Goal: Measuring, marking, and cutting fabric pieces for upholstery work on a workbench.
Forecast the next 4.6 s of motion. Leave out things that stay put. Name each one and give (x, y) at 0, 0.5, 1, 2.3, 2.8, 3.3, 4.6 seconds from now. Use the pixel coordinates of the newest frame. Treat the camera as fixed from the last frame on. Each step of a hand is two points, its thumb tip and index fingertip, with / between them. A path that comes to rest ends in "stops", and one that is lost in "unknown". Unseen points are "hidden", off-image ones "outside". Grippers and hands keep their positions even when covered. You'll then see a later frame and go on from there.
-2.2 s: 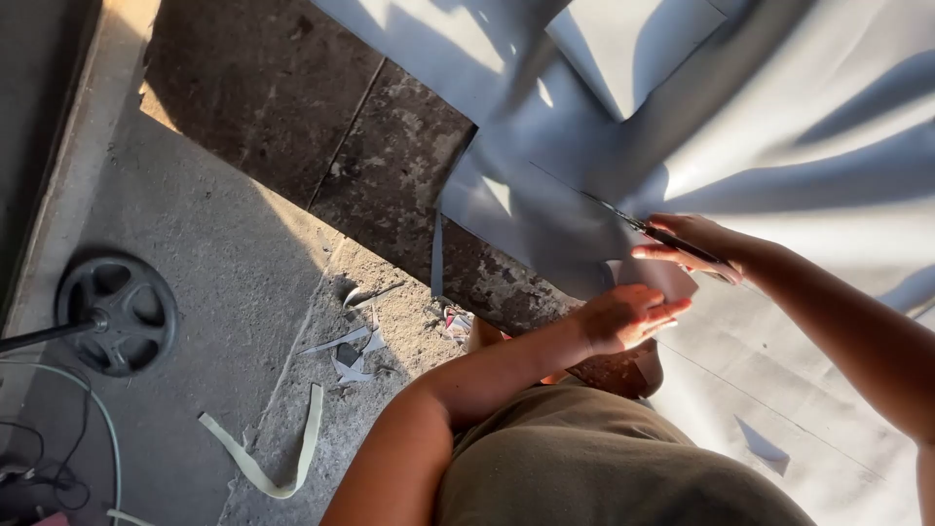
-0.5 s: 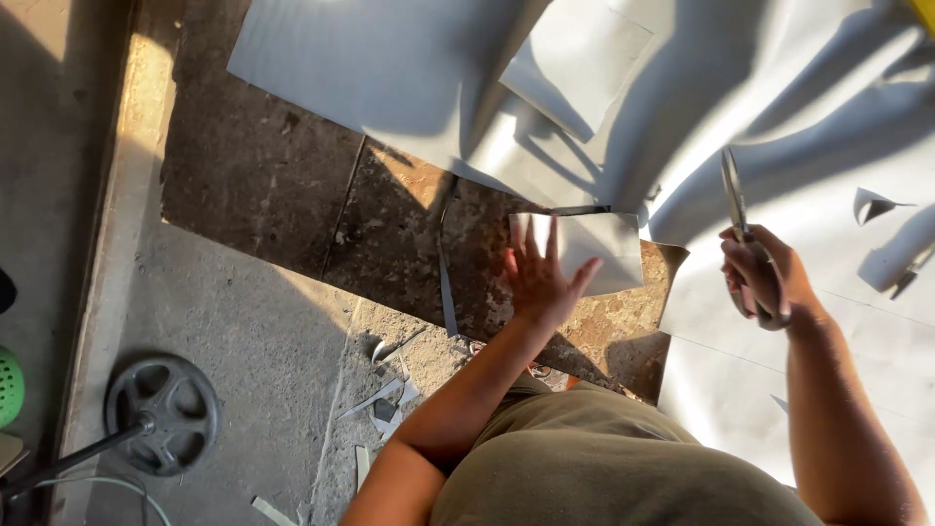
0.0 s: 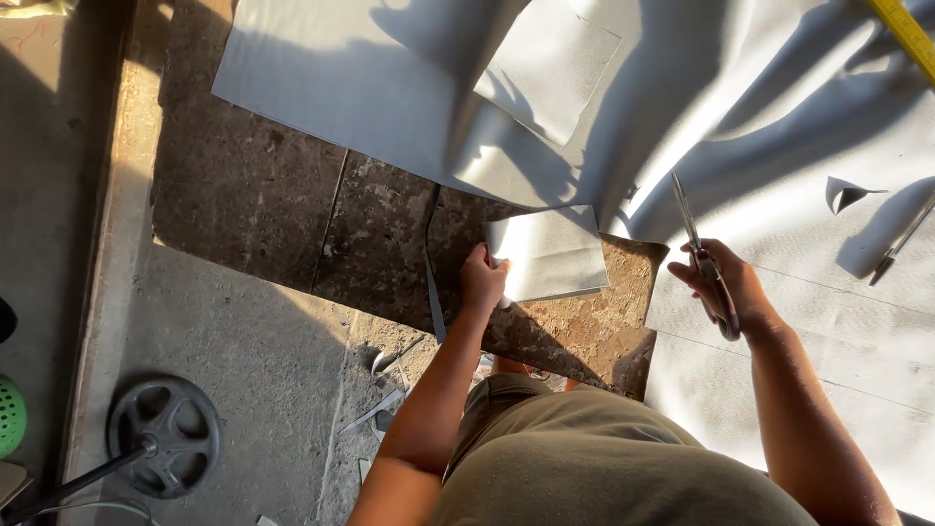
large scissors: (704, 263) (636, 213) (646, 201) (672, 228) (660, 245) (748, 291) (605, 346)
grey vinyl strip: (548, 256) (551, 264) (550, 251) (527, 237) (543, 279) (603, 293) (530, 289)
left hand: (505, 263)/(501, 257) (509, 274)/(506, 253) (504, 282)/(501, 258) (488, 246)/(487, 225) (506, 233)/(517, 225) (624, 326)/(601, 278) (531, 301)/(525, 260)
right hand: (672, 269)/(684, 255) (593, 223)/(614, 198) (609, 220)/(618, 185) (592, 251)/(642, 195) (606, 277)/(628, 223) (685, 313)/(716, 261) (569, 379)/(588, 319)

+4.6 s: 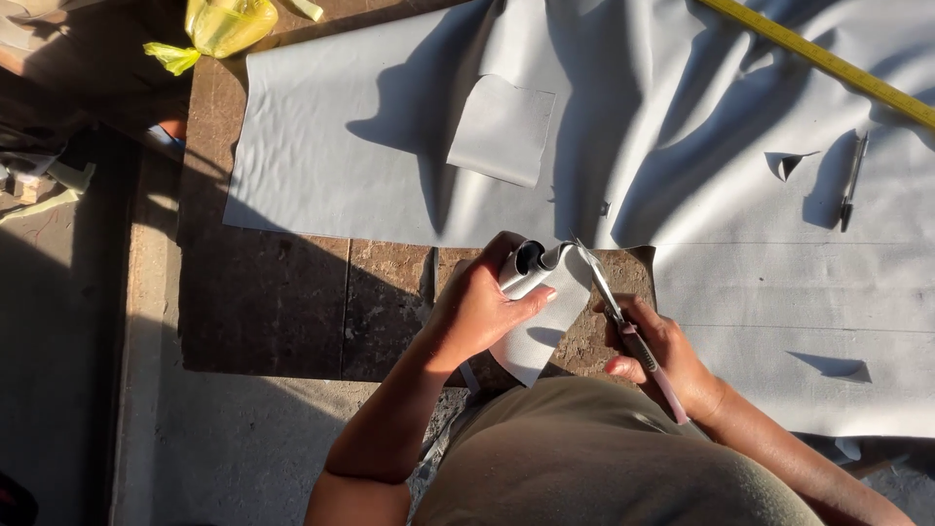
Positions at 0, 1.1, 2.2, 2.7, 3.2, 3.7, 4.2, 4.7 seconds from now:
large scissors: (625, 327) outside outside outside outside outside outside (879, 324)
grey vinyl strip: (544, 307) (658, 92) stops
grey vinyl strip: hidden (833, 370) (833, 370) (833, 370) (833, 370) (810, 363) (859, 363) (863, 382)
left hand: (546, 294)/(530, 261) (924, 440)/outside outside outside outside/(926, 366) outside/(931, 366) outside outside
right hand: (603, 366)/(603, 310) outside outside outside outside outside outside (872, 347)/(868, 337)

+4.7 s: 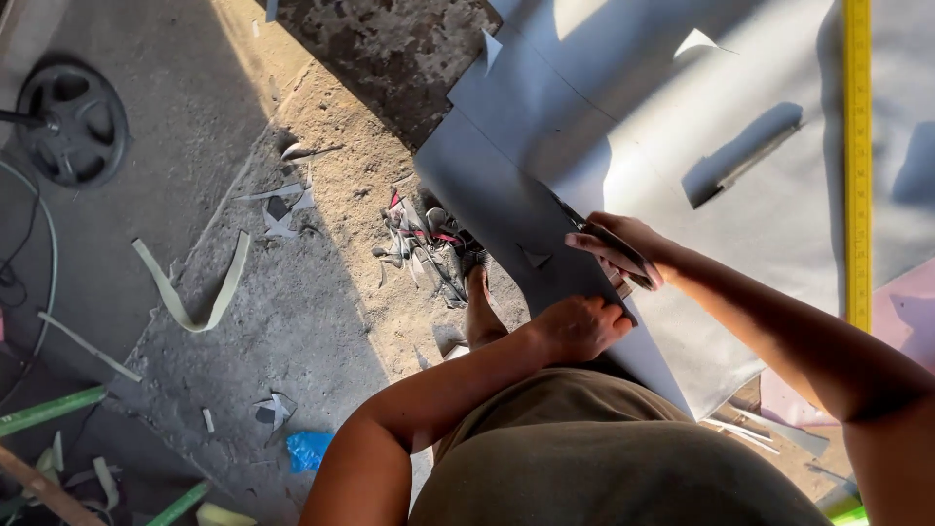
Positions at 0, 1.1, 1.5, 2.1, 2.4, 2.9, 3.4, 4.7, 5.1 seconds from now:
large scissors: (596, 234) (655, 122) outside (737, 321) (719, 304) (707, 232) (681, 201) (709, 219) (599, 251)
grey vinyl strip: (511, 226) (747, 373) (600, 221) (610, 203) (604, 199) (606, 203) (598, 200) (618, 185) (597, 167)
left hand: (613, 325)/(608, 332) (694, 379)/(731, 378) (487, 147)/(504, 140) (598, 155)/(582, 122) (574, 161)/(556, 153) (571, 168)/(553, 156) (567, 165)/(550, 157) (623, 156)/(629, 132) (599, 158)/(606, 94)
right hand: (568, 238)/(585, 243) (636, 107)/(633, 116) (926, 279)/(910, 295) (717, 300)/(729, 303) (699, 283)/(715, 288) (686, 217)/(714, 220) (663, 202)/(694, 196) (655, 210)/(709, 185) (580, 241)/(610, 220)

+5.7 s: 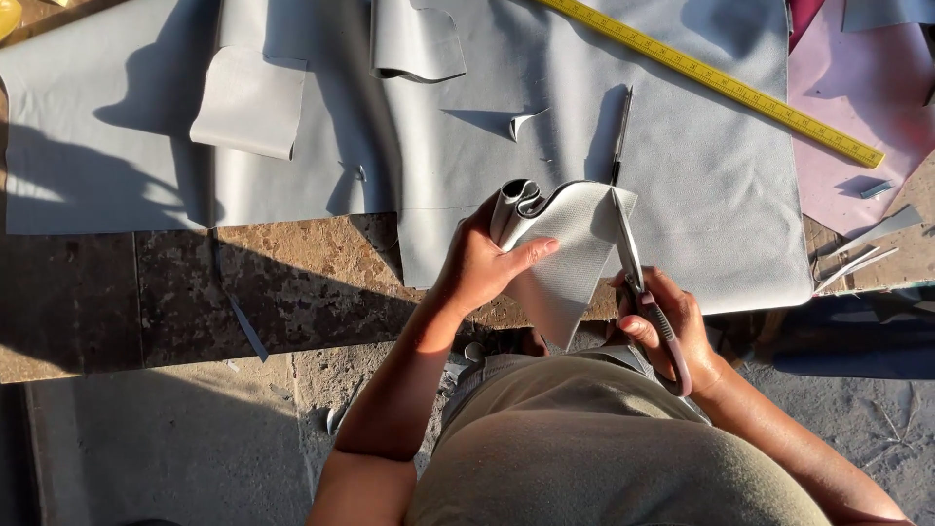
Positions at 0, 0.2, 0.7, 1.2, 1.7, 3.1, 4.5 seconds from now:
large scissors: (640, 292) (636, 286) (649, 278) (661, 347) (644, 323) (690, 204) (560, 198)
grey vinyl strip: (562, 251) (557, 265) (534, 259) (460, 58) stops
left hand: (563, 235)/(538, 202) (555, 252)/(537, 212) (529, 245)/(518, 211) (607, 271)/(614, 250) (616, 274)/(614, 277) (625, 238)/(627, 210) (647, 244)/(648, 221)
right hand: (621, 322)/(616, 283) (615, 333)/(614, 269) (621, 304)/(626, 272) (653, 334)/(639, 351) (629, 300)/(623, 324) (682, 224)/(667, 214) (543, 230)/(547, 212)

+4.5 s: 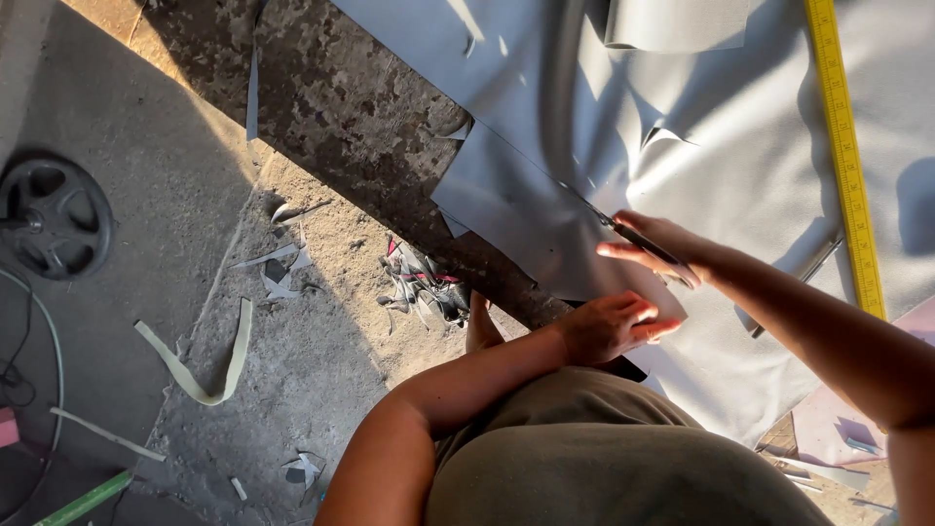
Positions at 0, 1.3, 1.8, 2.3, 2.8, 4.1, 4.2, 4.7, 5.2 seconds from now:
large scissors: (631, 237) (700, 137) (776, 220) (805, 268) (733, 270) (609, 235) (610, 236) (606, 230) (613, 300)
grey vinyl strip: (548, 226) (541, 246) (660, 295) (565, 273) (558, 237) (553, 249) (557, 243) (568, 250) (579, 228)
left hand: (659, 338)/(680, 324) (415, 224)/(421, 212) (612, 299)/(614, 279) (418, 239)/(421, 215) (551, 249)/(547, 233) (525, 238)/(519, 215) (529, 226)/(524, 202) (572, 234)/(563, 212) (585, 233)/(578, 212)
right hand: (591, 252)/(607, 234) (677, 137)/(676, 145) (754, 220)/(753, 219) (794, 257)/(794, 260) (707, 260)/(721, 255) (616, 253)/(628, 238) (614, 254)/(627, 240) (608, 253)/(623, 241) (617, 299)/(609, 276)

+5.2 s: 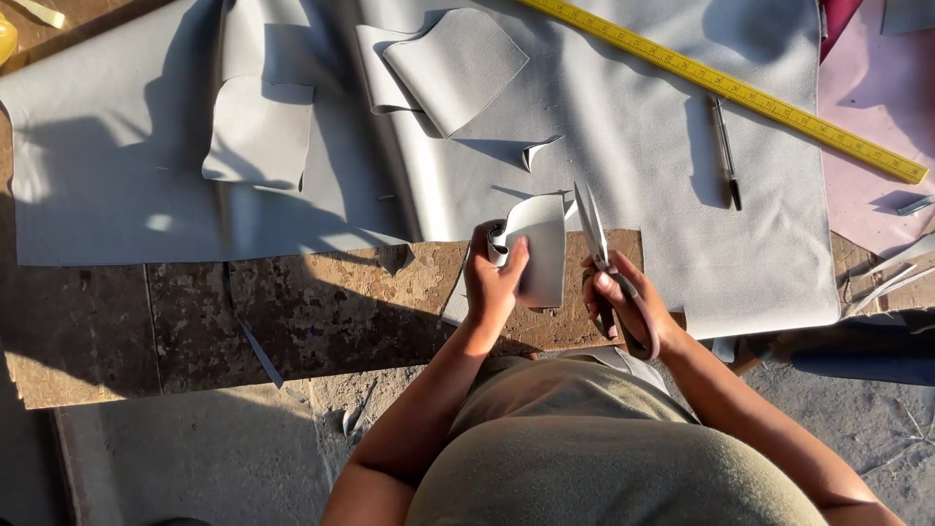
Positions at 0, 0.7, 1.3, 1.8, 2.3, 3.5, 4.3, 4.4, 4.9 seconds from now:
large scissors: (609, 275) (615, 283) (621, 301) (647, 266) (688, 198) stops
grey vinyl strip: (533, 251) (566, 259) (536, 273) (559, 256) (461, 126) (480, 84) hidden hidden hidden
black vinyl offcut with grey backing: hidden hidden hidden hidden outside outside (489, 126) (493, 131) (498, 114)
left hand: (539, 251)/(523, 242) (566, 244)/(537, 230) (545, 252)/(525, 219) (566, 244)/(556, 204) (459, 122)/(414, 125) (590, 90)/(579, 41) (564, 175)/(551, 168) (553, 176)/(553, 173) (515, 134)/(497, 125)
right hand: (596, 275)/(580, 264) (594, 296)/(595, 264) (598, 329)/(602, 295) (619, 301)/(627, 259) (809, 165)/(824, 143) (739, 187)/(738, 168) (576, 208)/(574, 197) (597, 187)/(591, 175) (556, 154)/(570, 141)

